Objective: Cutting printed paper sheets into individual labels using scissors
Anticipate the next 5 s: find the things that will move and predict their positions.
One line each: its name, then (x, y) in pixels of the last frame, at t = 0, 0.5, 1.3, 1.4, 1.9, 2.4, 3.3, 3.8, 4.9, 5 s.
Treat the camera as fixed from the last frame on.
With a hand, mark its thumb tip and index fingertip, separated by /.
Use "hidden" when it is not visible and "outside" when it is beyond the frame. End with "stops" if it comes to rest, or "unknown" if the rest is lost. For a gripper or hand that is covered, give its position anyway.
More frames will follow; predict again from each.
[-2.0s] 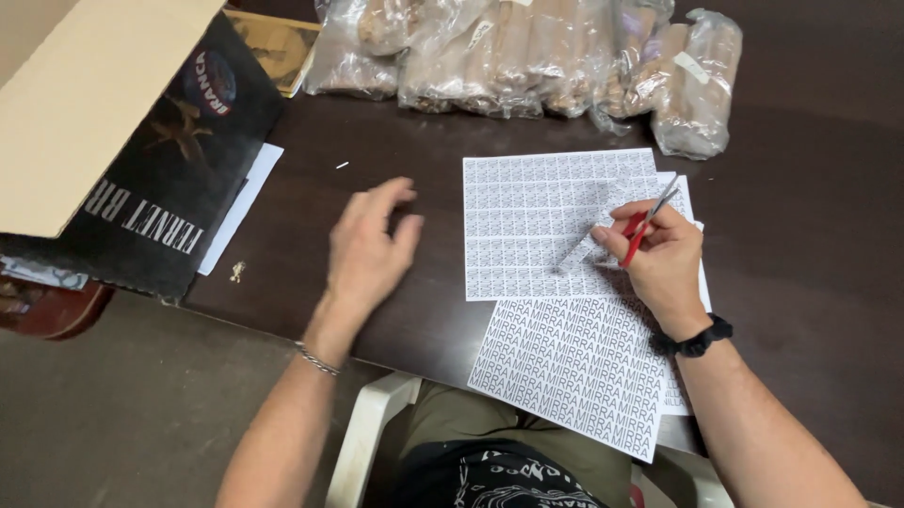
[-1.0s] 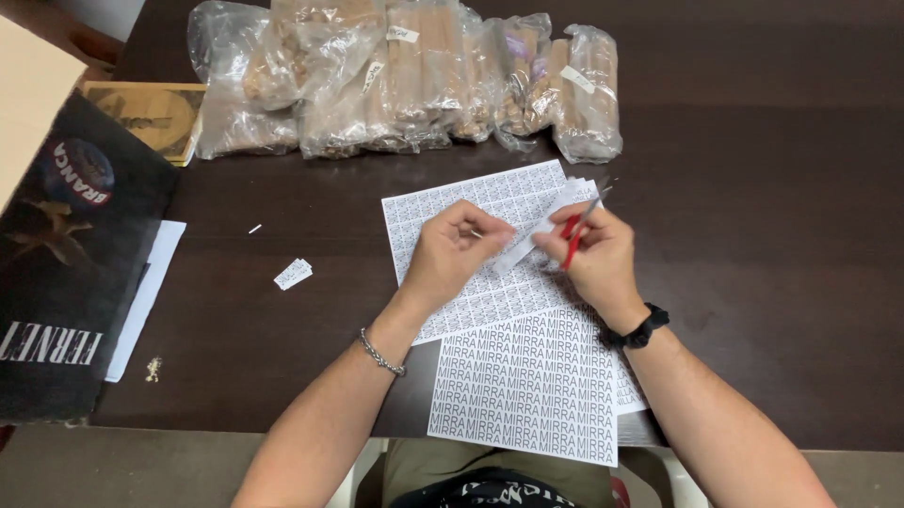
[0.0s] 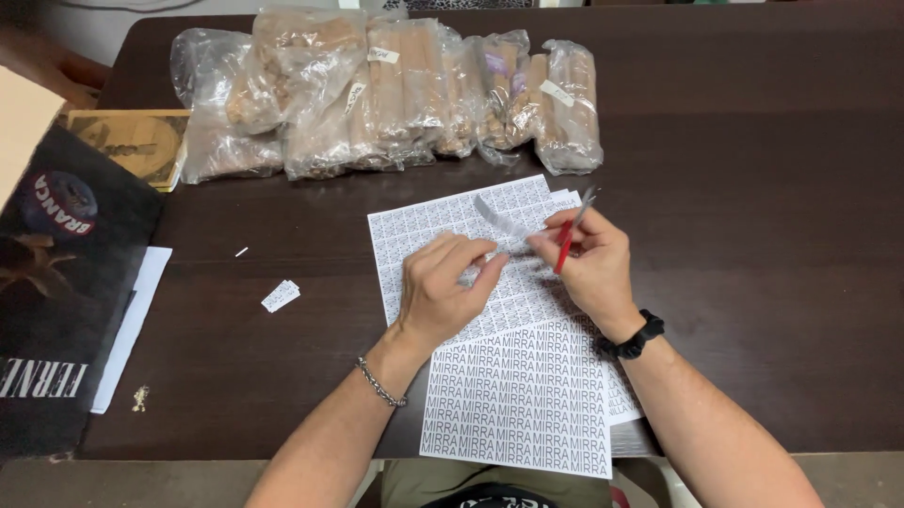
red-handled scissors: (572, 230) (575, 231) (576, 231) (572, 230) (509, 279) (571, 232) (510, 278) (510, 277) (501, 284) (501, 288)
printed paper label strip: (503, 240) (505, 248) (480, 254) (468, 247) (454, 245) (479, 247) (465, 244) (464, 244) (421, 248) (422, 248)
left hand: (506, 256)/(501, 250) (494, 259)/(496, 258) (504, 253)/(503, 261) (488, 244)/(491, 252) (481, 238)/(487, 241) (488, 249)/(490, 247) (484, 243)/(484, 247) (486, 242)/(485, 248) (463, 236)/(463, 241) (460, 237)/(461, 240)
right hand: (526, 241)/(546, 223) (527, 240)/(546, 221) (528, 242)/(543, 226) (523, 243)/(537, 227) (482, 304)/(482, 280) (524, 245)/(539, 223) (481, 300)/(488, 292) (480, 299)/(488, 292) (478, 319)/(479, 310) (479, 325)/(478, 314)

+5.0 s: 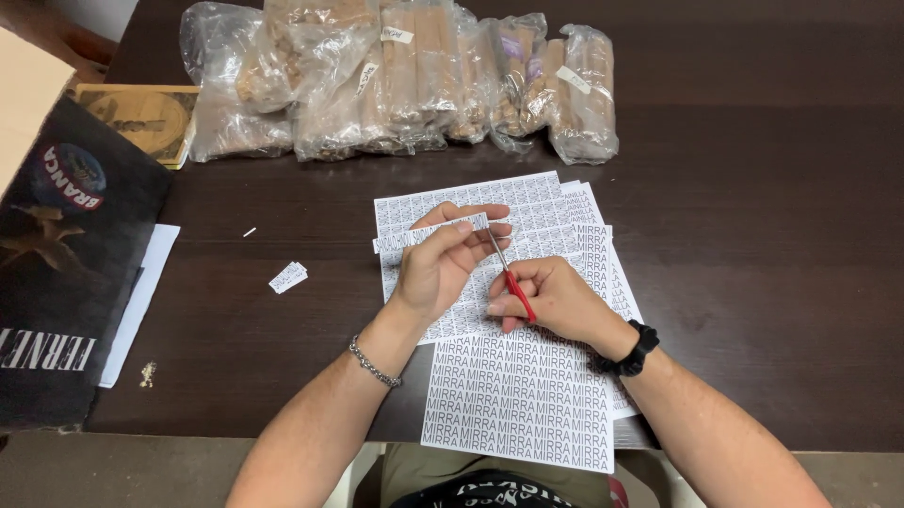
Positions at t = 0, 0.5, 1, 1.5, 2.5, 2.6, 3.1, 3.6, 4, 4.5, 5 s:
red-handled scissors: (510, 277) (575, 234) (635, 191) (631, 191) (583, 221) (586, 216) (525, 266) (525, 265) (528, 263) (509, 275) (573, 231)
printed paper label strip: (432, 233) (478, 236) (546, 163) (547, 169) (496, 236) (493, 228) (499, 216) (500, 222) (500, 223) (463, 217) (501, 240)
left hand: (472, 223)/(472, 226) (510, 241)/(503, 244) (496, 269)/(499, 249) (425, 238)/(433, 234) (507, 250)/(501, 265) (501, 232)/(492, 244) (510, 219)/(512, 234) (505, 228)/(507, 236) (507, 230)/(509, 237) (477, 216)/(498, 216) (521, 248)/(517, 254)
right hand: (486, 313)/(486, 302) (525, 247)/(544, 206) (585, 193)/(605, 179) (581, 195)/(602, 181) (535, 244)/(551, 216) (538, 237)/(553, 210) (495, 290)/(497, 266) (493, 284)/(500, 277) (491, 285)/(495, 275) (485, 312)/(488, 308) (526, 247)/(544, 215)

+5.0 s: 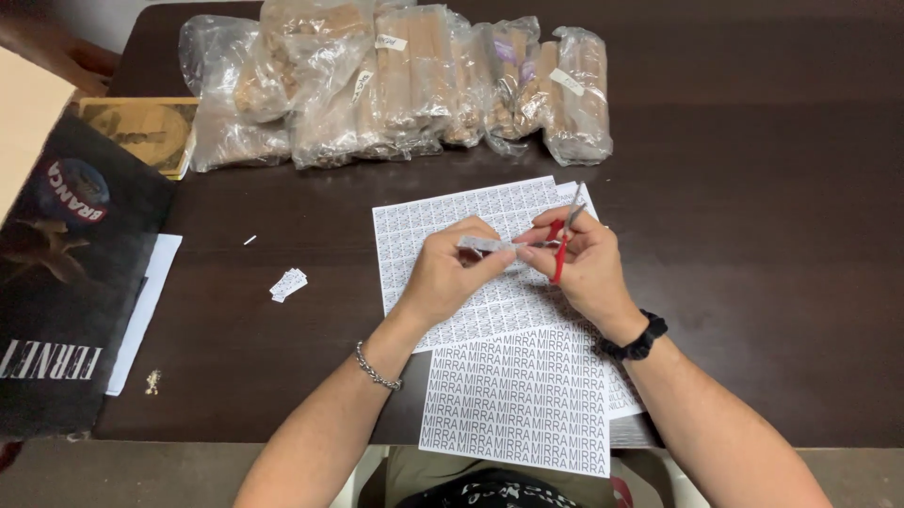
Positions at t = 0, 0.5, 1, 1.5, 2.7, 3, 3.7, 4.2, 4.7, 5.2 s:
red-handled scissors: (564, 236) (613, 198) (598, 206) (557, 235) (532, 253) (532, 254) (520, 268) (516, 271) (528, 265) (615, 207)
printed paper label strip: (493, 246) (539, 191) (524, 210) (485, 254) (524, 210) (525, 211) (487, 217) (484, 238) hidden hidden
left hand: (512, 253)/(508, 259) (482, 249)/(492, 242) (373, 253)/(377, 237) (453, 275)/(443, 246) (514, 212)/(516, 221) (518, 215)/(518, 223) (489, 232)/(532, 222) (483, 237)/(523, 231) (278, 290)/(304, 267) (313, 265)/(308, 229)
right hand: (518, 253)/(535, 220) (560, 206)/(580, 189) (547, 218)/(566, 198) (515, 254)/(527, 224) (498, 274)/(501, 265) (499, 276)/(502, 267) (492, 295)/(492, 278) (491, 302)/(491, 294) (502, 294)/(500, 276) (570, 210)/(561, 205)

